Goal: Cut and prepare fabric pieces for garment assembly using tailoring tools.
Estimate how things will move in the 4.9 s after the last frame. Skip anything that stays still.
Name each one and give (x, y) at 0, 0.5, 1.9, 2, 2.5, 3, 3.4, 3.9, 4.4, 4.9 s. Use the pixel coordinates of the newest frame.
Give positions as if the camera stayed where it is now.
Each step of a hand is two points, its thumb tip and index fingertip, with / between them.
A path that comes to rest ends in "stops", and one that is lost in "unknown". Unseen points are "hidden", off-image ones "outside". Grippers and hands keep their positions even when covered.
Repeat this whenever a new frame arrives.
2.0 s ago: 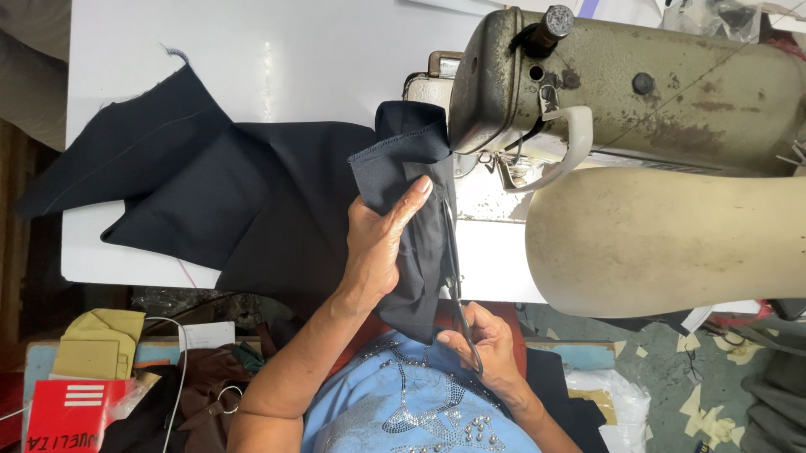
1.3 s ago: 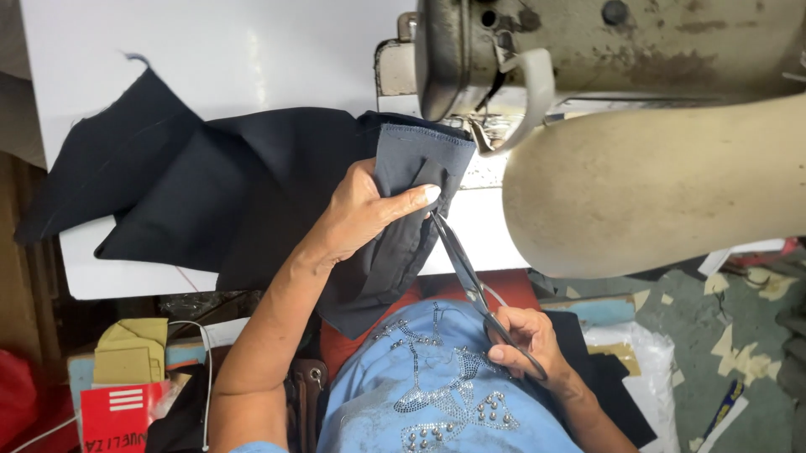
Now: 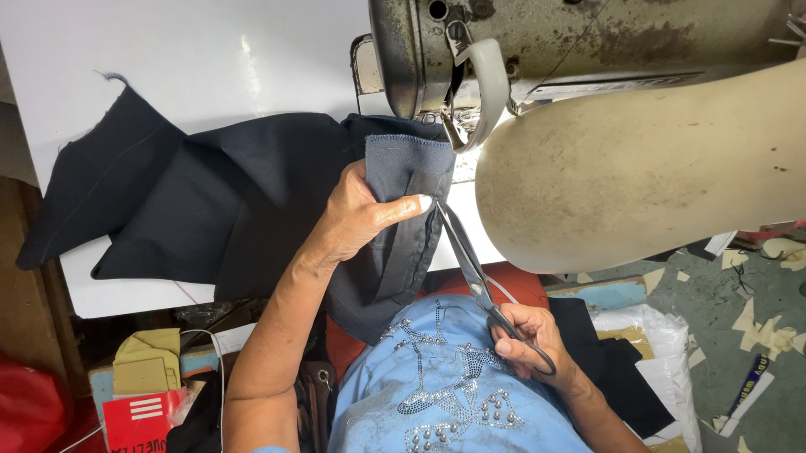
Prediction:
dark navy fabric piece: (280, 195) (275, 194) (270, 198) (270, 198) (267, 201) (269, 209) (266, 213) (268, 209) (274, 205) (277, 205)
left hand: (428, 201)/(430, 170) (426, 198)/(420, 184) (421, 216)/(405, 195) (420, 222)/(410, 203) (423, 241)/(424, 238) (391, 249)/(403, 242) (404, 255)/(409, 243) (404, 294)/(425, 289) (423, 308)/(425, 297) (423, 302)/(424, 295)
right hand: (494, 344)/(509, 347) (497, 345)/(511, 349) (540, 214)/(571, 176) (516, 225)/(546, 174) (434, 246)/(430, 238) (441, 246)/(435, 263) (440, 243)/(436, 260) (446, 259)/(442, 255) (452, 253)/(451, 251) (458, 251)/(453, 252)

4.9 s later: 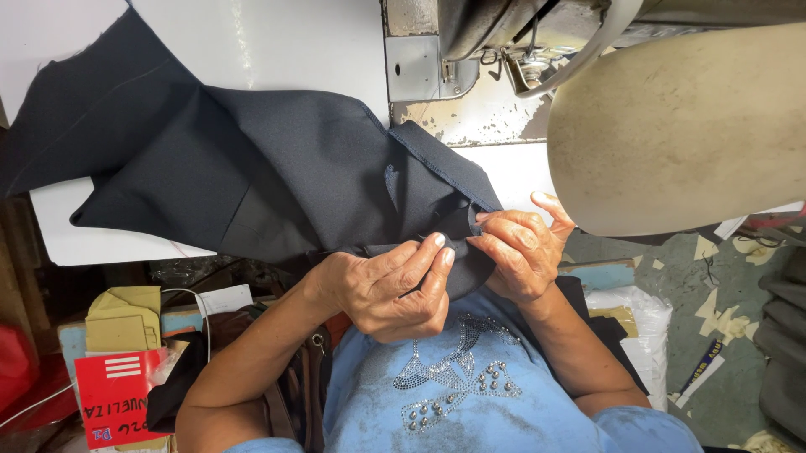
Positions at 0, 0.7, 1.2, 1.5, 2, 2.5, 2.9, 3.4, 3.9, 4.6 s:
dark navy fabric piece: (283, 176) (200, 149) (191, 169) (189, 167) (207, 175) (213, 180) (239, 173) (255, 168) stops
left hand: (443, 294)/(440, 285) (315, 97)/(258, 81) (284, 94)/(273, 90) (283, 98)/(265, 88) (348, 104)/(306, 92) (383, 156)/(356, 123) (414, 172)/(400, 145) (424, 182)/(416, 160) (423, 180)/(419, 148) (423, 184)/(413, 145)
right hand: (478, 240)/(470, 240) (386, 271)/(422, 215) (417, 221)/(437, 168) (415, 221)/(432, 171) (416, 215)/(420, 175) (518, 201)/(530, 177) (576, 180)/(575, 183) (595, 203)/(589, 235) (571, 195)/(572, 217) (540, 211)/(556, 229)

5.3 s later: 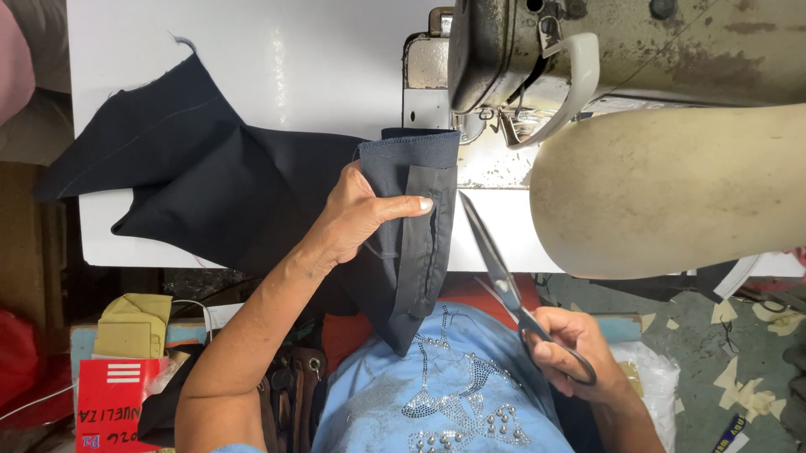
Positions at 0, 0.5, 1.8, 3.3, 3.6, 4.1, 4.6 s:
large tailoring scissors: (508, 289) (488, 297) (478, 288) stops
left hand: (434, 206)/(378, 202) (431, 205)/(379, 206) (429, 209)/(428, 197) (439, 204)/(385, 197) (437, 200)/(428, 187) (437, 200)/(417, 195) (435, 204)/(390, 195)
right hand: (534, 348)/(548, 354) (523, 353)/(530, 363) (476, 340)/(509, 344) (486, 349)/(512, 349) (485, 346)/(510, 348) (481, 344)/(507, 348) (475, 340)/(507, 344)

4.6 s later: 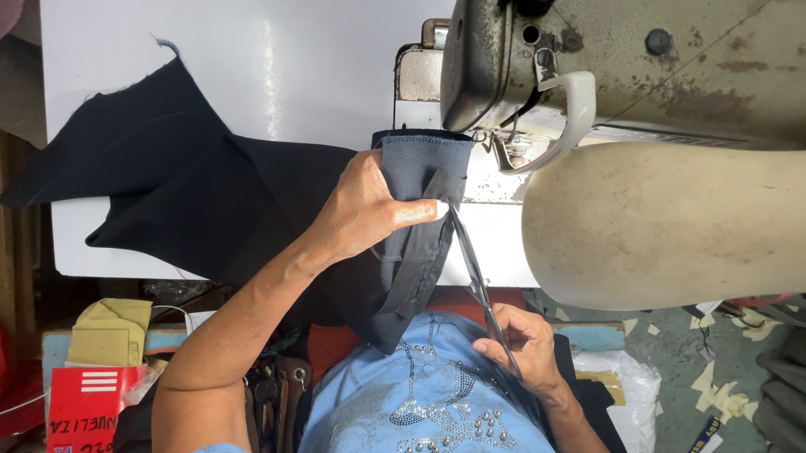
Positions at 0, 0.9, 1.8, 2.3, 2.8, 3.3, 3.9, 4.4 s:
dark navy fabric piece: (277, 208) (270, 208) (271, 208) (284, 195) (293, 193) (296, 194) (298, 194) (245, 194)
left hand: (439, 206)/(395, 196) (433, 210)/(381, 193) (433, 207)/(378, 191) (441, 212)/(359, 187) (452, 232)/(449, 192) (438, 233)/(441, 199) (449, 231)/(450, 195) (372, 185)/(362, 155)
right hand: (473, 342)/(504, 346) (470, 343)/(504, 348) (476, 348)/(510, 349) (536, 282)/(563, 277) (474, 216)/(473, 184) (440, 219)/(459, 206) (446, 218)/(457, 208) (553, 232)/(566, 221)

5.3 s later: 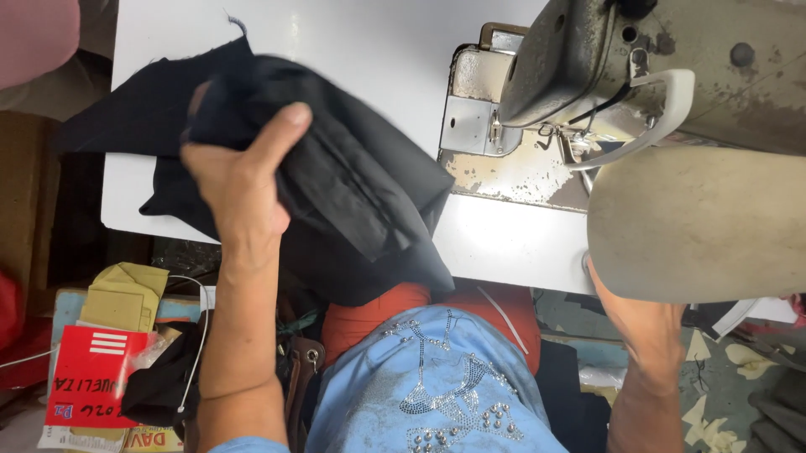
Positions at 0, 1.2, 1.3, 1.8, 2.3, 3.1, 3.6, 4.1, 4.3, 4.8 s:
dark navy fabric piece: (302, 176) (351, 220) (354, 221) (354, 224) (358, 224) (359, 223) (361, 225) (356, 227) stops
large tailoring scissors: hidden (513, 311) (514, 313) (510, 306) (504, 305) (503, 300) stops
left hand: (313, 111)/(274, 91) (490, 195)/(473, 185) (489, 194)/(475, 182) (495, 200)/(484, 187) (501, 202)/(492, 182) (508, 204)/(498, 189) stops
right hand: (593, 258)/(637, 235) (545, 375)/(533, 380) (549, 374)/(536, 382) (522, 367)/(526, 374) (507, 364)/(518, 369) (487, 351)/(510, 365) stops

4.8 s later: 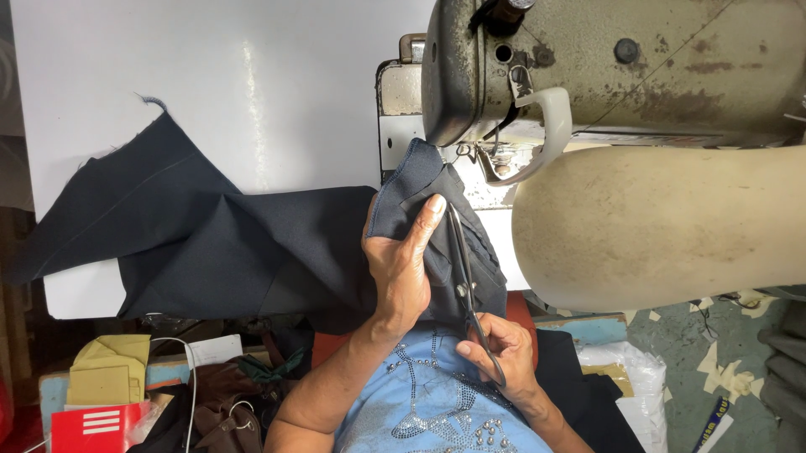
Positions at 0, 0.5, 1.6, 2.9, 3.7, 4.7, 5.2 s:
large tailoring scissors: (465, 291) (464, 291) (464, 290) (459, 292) (496, 306) (542, 246) (542, 246)
left hand: (439, 200)/(427, 181) (438, 201)/(426, 182) (435, 198)/(424, 178) (436, 202)/(429, 187) (399, 198)/(391, 187) (399, 214)/(385, 208) (402, 229)/(388, 214)
right hand: (457, 344)/(483, 355) (457, 344)/(482, 355) (460, 344)/(486, 354) (452, 347)/(476, 358) (488, 356)/(514, 361) (450, 289)/(470, 238) (426, 288)/(453, 230)

